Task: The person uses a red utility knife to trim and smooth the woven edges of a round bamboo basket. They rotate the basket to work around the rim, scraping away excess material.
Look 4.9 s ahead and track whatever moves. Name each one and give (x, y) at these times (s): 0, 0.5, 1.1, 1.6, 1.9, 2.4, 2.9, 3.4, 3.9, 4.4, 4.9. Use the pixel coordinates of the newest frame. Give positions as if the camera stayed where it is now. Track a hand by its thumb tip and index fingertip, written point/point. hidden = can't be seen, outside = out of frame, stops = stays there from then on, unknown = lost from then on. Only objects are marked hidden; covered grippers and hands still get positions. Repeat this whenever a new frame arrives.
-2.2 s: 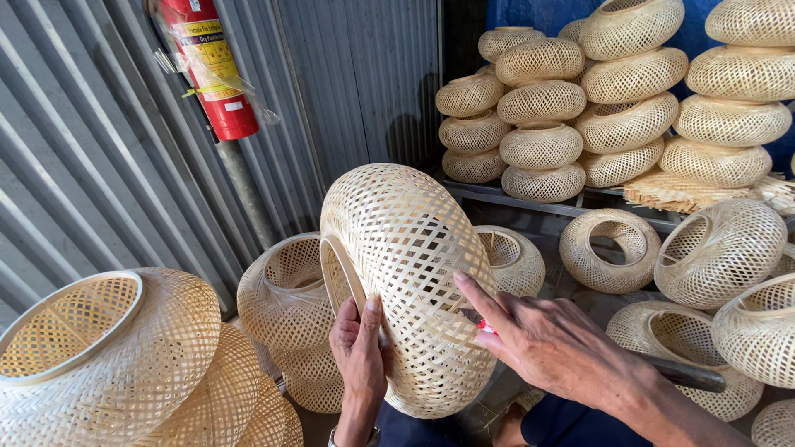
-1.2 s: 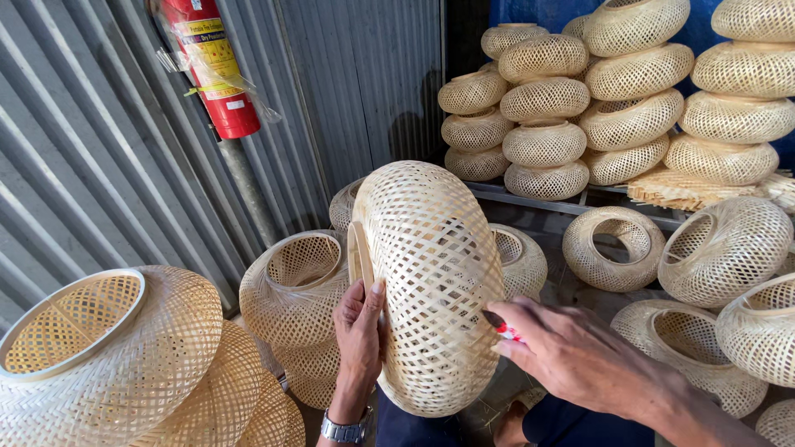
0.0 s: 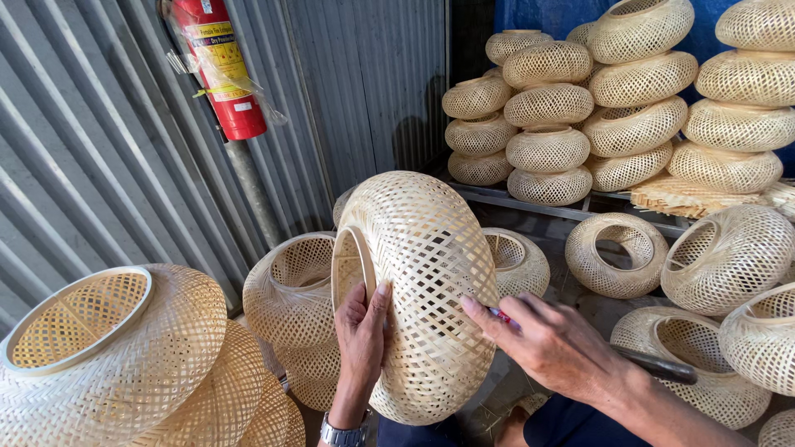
round woven bamboo basket: (415, 296) (423, 292) (414, 293) (418, 301) (430, 316) (430, 310) (415, 299) (413, 297) (398, 294) stops
red utility knife with long handle: (553, 338) (587, 309) (535, 345) (535, 344) (538, 340) (588, 318) (525, 331) (527, 330) (540, 404) (512, 352) (523, 347)
left hand: (383, 286)/(392, 291) (363, 291)/(381, 286) (365, 295)/(378, 290) (370, 296)/(380, 304) (379, 293)/(389, 307) (370, 296)/(384, 301) (384, 321)/(397, 322) (416, 325)/(413, 303) (428, 324)/(409, 292) (434, 322)/(411, 291) (439, 323)/(415, 294)
right hand: (501, 330)/(469, 296) (552, 292)/(556, 246) (479, 349)/(455, 276) (484, 348)/(451, 305) (499, 344)/(461, 319) (546, 289)/(546, 250) (493, 331)/(501, 284) (492, 335)/(505, 281) (531, 360)/(521, 364) (491, 353)/(487, 289) (478, 338)/(456, 286)

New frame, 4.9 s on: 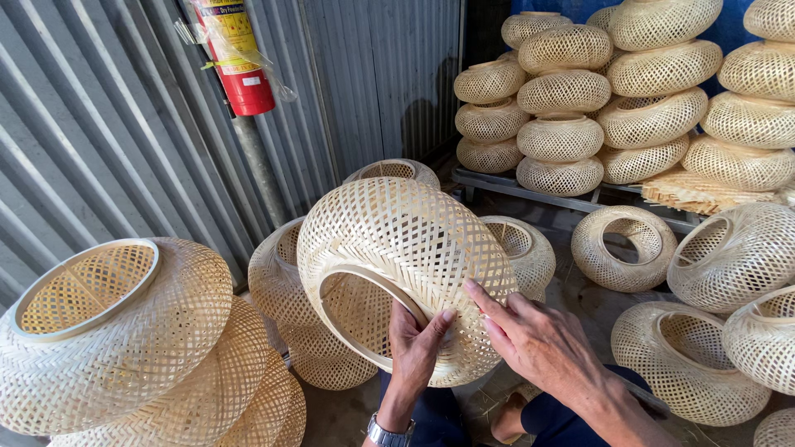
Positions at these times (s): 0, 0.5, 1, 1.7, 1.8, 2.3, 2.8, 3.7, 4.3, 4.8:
round woven bamboo basket: (407, 281) (406, 282) (408, 283) (412, 281) (413, 280) (447, 288) (440, 292) (416, 289) stops
red utility knife with long handle: (537, 340) (534, 408) (539, 321) (538, 307) (537, 304) (542, 302) (567, 314) (519, 338) (529, 334) (525, 360)
left hand: (451, 312)/(427, 282) (437, 309)/(427, 286) (442, 308)/(428, 280) (442, 303)/(429, 273) (443, 302)/(431, 272) (454, 302)/(458, 267) (448, 298)/(442, 263) (437, 301)/(428, 272) (440, 310)/(442, 290) (432, 311)/(439, 291)
right hand: (490, 329)/(470, 276) (490, 392)/(464, 347) (493, 327)/(467, 267) (503, 310)/(459, 289) (506, 309)/(460, 290) (519, 313)/(470, 299) (529, 306)/(521, 256) (486, 346)/(488, 298) (505, 334)/(500, 307) (504, 333)/(497, 339)

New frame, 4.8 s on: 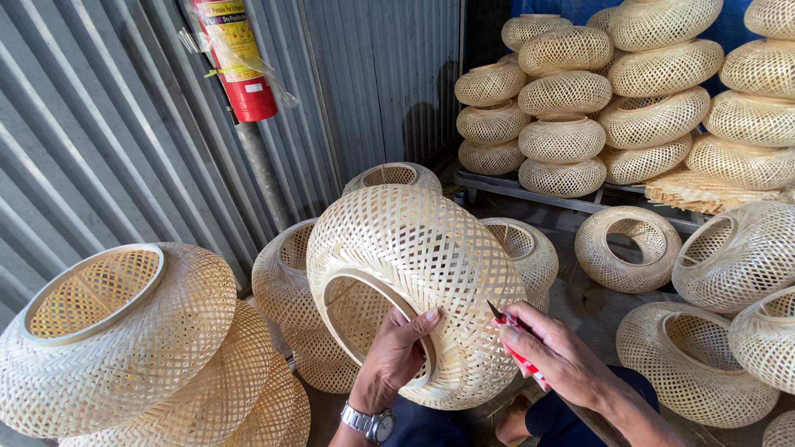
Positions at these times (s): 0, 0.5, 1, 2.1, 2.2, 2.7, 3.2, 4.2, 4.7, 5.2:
round woven bamboo basket: (416, 296) (404, 291) (400, 291) (395, 291) (395, 291) (396, 292) (396, 292) (390, 292) (387, 291) (382, 292)
red utility knife with long handle: (528, 360) (529, 377) (522, 374) (518, 370) (518, 370) (517, 370) (519, 370) (499, 365) (517, 353) (529, 340)
left hand: (435, 311)/(441, 292) (426, 307)/(429, 294) (419, 305)/(425, 293) (418, 308)/(425, 295) (418, 308)/(425, 294) (419, 310)/(426, 294) (421, 312)/(428, 295) (420, 310)/(429, 292) (410, 305)/(418, 294) (399, 301)/(403, 287)
right hand: (506, 333)/(500, 339) (498, 340)/(502, 360) (487, 336)/(493, 356) (476, 330)/(493, 353) (475, 329)/(492, 353) (472, 329)/(487, 350) (476, 328)/(488, 349) (463, 341)/(461, 286) (482, 325)/(479, 282) (501, 329)/(497, 290)

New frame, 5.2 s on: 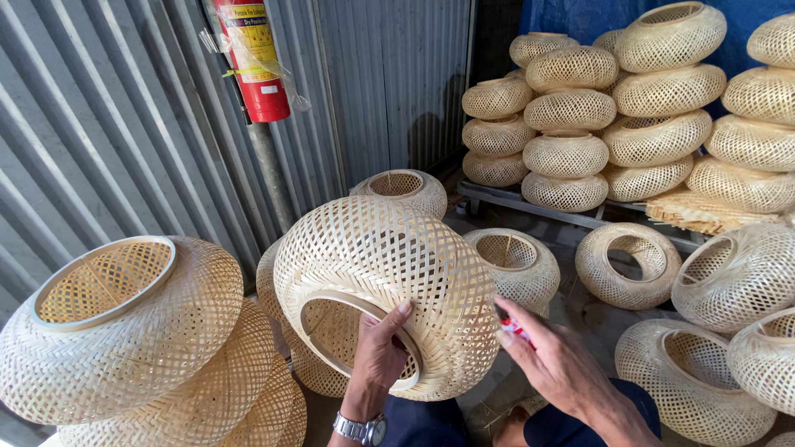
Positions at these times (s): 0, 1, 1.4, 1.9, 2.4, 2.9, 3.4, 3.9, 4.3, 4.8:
round woven bamboo basket: (388, 296) (399, 294) (400, 294) (389, 295) (387, 293) (388, 297) (399, 294) (420, 300) (428, 305) (436, 305)
red utility knife with long handle: (532, 349) (493, 304) (495, 312) (496, 357) (486, 350) (489, 359) (557, 329) (522, 317) (498, 314) (500, 310)
left hand: (404, 305)/(408, 292) (410, 298)/(414, 279) (412, 300)/(416, 281) (403, 297)/(399, 280) (413, 301)/(402, 281) (413, 300)/(404, 281) (393, 295)/(394, 276) (393, 301)/(399, 279) (399, 296)/(409, 278) (410, 294)/(421, 279)
right hand: (504, 337)/(501, 298) (457, 310)/(464, 277) (459, 310)/(464, 279) (473, 351)/(472, 289) (458, 340)/(452, 283) (456, 335)/(450, 295) (530, 306)/(532, 272) (487, 316)/(488, 275) (477, 325)/(454, 287) (487, 324)/(452, 297)

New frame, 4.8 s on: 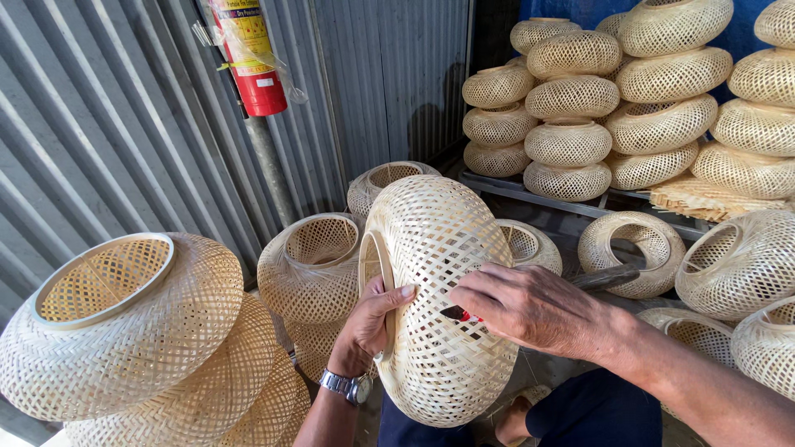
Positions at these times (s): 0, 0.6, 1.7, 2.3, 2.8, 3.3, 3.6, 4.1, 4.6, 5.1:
round woven bamboo basket: (439, 300) (437, 304) (438, 306) (440, 308) (442, 309) (441, 308) (442, 308) (431, 283) (423, 276) (423, 280)
red utility knife with long handle: (503, 305) (543, 289) (522, 310) (524, 319) (512, 343) (512, 343) (548, 320) (547, 347) (548, 346) (547, 338)
left hand: (411, 290)/(423, 275) (403, 294)/(414, 278) (397, 293)/(411, 277) (397, 294)/(412, 276) (401, 296)/(417, 278) (399, 296)/(416, 278) (394, 295)/(412, 276) (392, 291)/(403, 266) (401, 297)/(405, 265) (398, 296)/(402, 268)
right hand: (490, 319)/(455, 292) (509, 300)/(509, 250) (497, 317)/(488, 290) (492, 323)/(488, 293) (488, 345)/(471, 322) (483, 339)/(475, 316) (511, 324)/(515, 279) (507, 355)/(497, 295) (498, 348)/(473, 273) (497, 348)/(462, 293)

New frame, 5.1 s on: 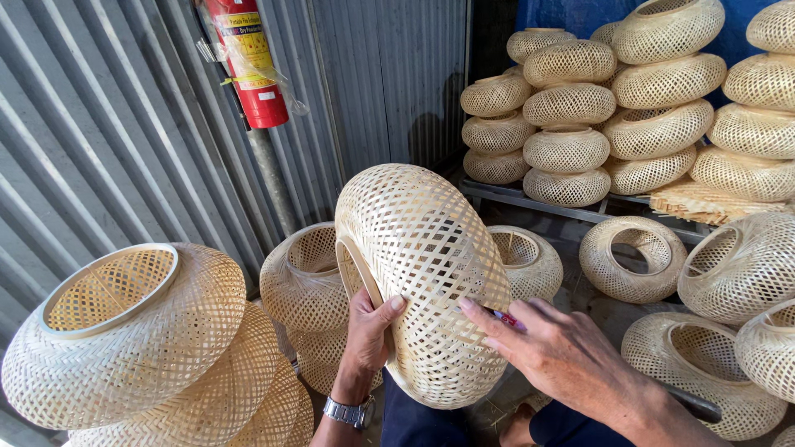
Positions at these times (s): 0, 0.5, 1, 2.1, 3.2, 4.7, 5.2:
round woven bamboo basket: (424, 284) (424, 286) (431, 295) (438, 296) (422, 299) (424, 309) (419, 301)
red utility knife with long handle: (547, 340) (545, 347) (547, 338) (567, 327) (531, 357) (549, 346) (583, 316)
left hand: (399, 300)/(403, 273) (399, 299)/(402, 271) (398, 297)/(408, 275) (379, 307)/(396, 280) (364, 319)/(380, 289) (363, 319)/(381, 296) (360, 315)/(376, 290)
right hand: (498, 350)/(462, 296) (495, 349)/(475, 280) (508, 345)/(464, 304) (536, 322)/(534, 291) (489, 353)/(473, 301) (509, 343)/(487, 306) (543, 306)/(541, 264)

